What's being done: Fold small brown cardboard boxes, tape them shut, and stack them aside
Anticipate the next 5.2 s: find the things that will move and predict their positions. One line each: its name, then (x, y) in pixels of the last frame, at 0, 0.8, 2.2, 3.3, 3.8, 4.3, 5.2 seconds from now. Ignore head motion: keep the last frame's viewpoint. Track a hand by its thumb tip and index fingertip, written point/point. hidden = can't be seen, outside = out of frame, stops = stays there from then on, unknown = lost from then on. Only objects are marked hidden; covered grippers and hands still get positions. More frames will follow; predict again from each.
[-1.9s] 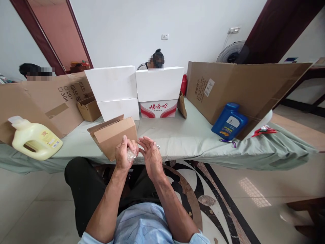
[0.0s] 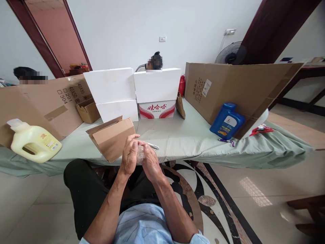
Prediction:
crumpled ball of clear tape: (141, 154) (140, 156) hidden (146, 155) (152, 132) (151, 128) (148, 120)
left hand: (135, 141)/(142, 144) (140, 146)/(142, 152) (156, 160)/(157, 148) (128, 141)/(138, 143) (98, 142)/(89, 135) (105, 146)/(94, 135) (101, 140)/(106, 136)
right hand: (146, 143)/(137, 146) (151, 143)/(138, 142) (145, 143)/(142, 142) (141, 154)/(140, 155) (147, 129)/(149, 129) unknown

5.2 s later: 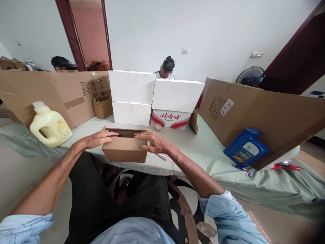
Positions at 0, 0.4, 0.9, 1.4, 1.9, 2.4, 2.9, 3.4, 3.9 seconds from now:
small brown cardboard box: (125, 146) (127, 147) (123, 146) (127, 143) (125, 142) (146, 130) (226, 118) (205, 120) (202, 122)
left hand: (113, 139)/(117, 135) (108, 155)/(120, 137) (102, 156)/(114, 136) (110, 147)/(104, 125) (116, 134)/(96, 121) (124, 125)/(108, 109) (126, 143)/(124, 140) (127, 149)/(125, 149) (128, 148)/(127, 149)
right hand: (140, 147)/(133, 138) (135, 154)/(132, 144) (139, 152)/(139, 140) (142, 145)/(146, 131) (144, 148)/(145, 149) (168, 147)/(166, 149) (225, 128)/(225, 133) (202, 127)/(206, 127) (200, 132)/(202, 132)

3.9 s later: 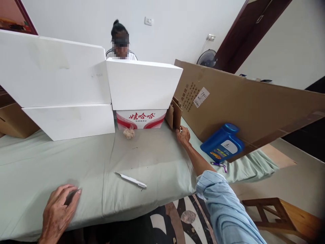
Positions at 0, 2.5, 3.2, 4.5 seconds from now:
small brown cardboard box: (15, 119) (9, 119) (77, 198) (82, 194)
white utility knife: (132, 180) (132, 180) hidden (116, 164)
left hand: (78, 190)/(77, 190) outside outside/(8, 192) outside
right hand: (176, 127)/(178, 127) (133, 174)/(135, 168) (108, 188)/(110, 157) (120, 169)/(121, 168)

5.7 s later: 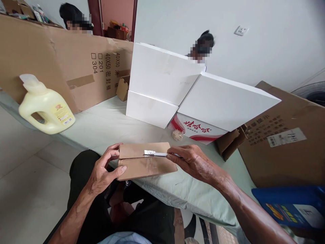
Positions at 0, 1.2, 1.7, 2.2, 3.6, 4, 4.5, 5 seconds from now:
small brown cardboard box: (146, 161) (146, 160) (149, 162) (144, 163) (145, 159) (159, 164) (157, 165) (145, 163)
white utility knife: (158, 154) (185, 157) (185, 166) (185, 175) stops
short strip of clear tape: (150, 164) (150, 164) (150, 164) (150, 164) hidden (157, 162) (165, 162) (184, 135)
left hand: (124, 165)/(120, 159) (125, 162)/(126, 151) (136, 149)/(132, 154) (151, 143)/(152, 146) (155, 164)/(158, 172) (155, 158)/(154, 163) (156, 163)/(162, 164) (121, 161)/(126, 158)
right hand: (167, 154)/(170, 161) (188, 160)/(187, 164) (172, 166)/(171, 152) (155, 165)/(156, 154) (164, 154)/(157, 150) (175, 168)/(169, 157) (173, 165)/(168, 166) (181, 130)/(179, 136)

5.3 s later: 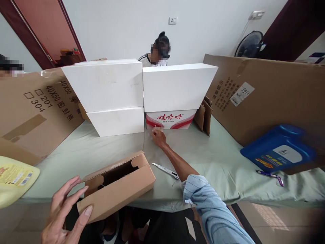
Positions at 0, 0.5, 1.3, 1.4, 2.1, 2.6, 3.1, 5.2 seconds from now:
small brown cardboard box: (117, 186) (117, 188) (118, 187) (118, 186) (114, 201) (116, 200) (123, 199) (226, 113)
left hand: (85, 205)/(87, 189) (88, 204)/(91, 190) (90, 227)/(103, 178) (86, 229)/(105, 177) (81, 237)/(107, 178) (87, 225)/(104, 178) (95, 226)/(108, 174) (114, 187)/(113, 184)
right hand: (149, 132)/(152, 132) (160, 130)/(160, 131) (161, 132)/(160, 133) (156, 137)/(156, 141) (132, 212)/(135, 184) (139, 222)/(132, 183) (149, 200)/(142, 175) (221, 126)/(223, 128)

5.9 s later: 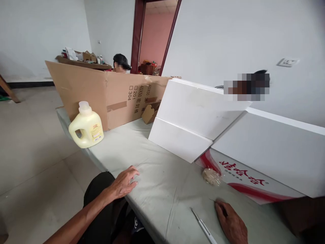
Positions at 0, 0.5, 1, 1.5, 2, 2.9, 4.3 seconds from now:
small brown cardboard box: (150, 113) (150, 113) (152, 113) (135, 142) (173, 213) (172, 224) (171, 223)
white utility knife: (204, 227) (204, 227) (204, 227) (204, 227) (207, 225) (211, 220) (187, 213)
left hand: (135, 183)/(139, 177) (151, 123)/(151, 118) (156, 117)/(154, 113) (120, 137)/(115, 140) (141, 185)/(139, 178) (140, 224)/(129, 201) (139, 222)/(137, 197)

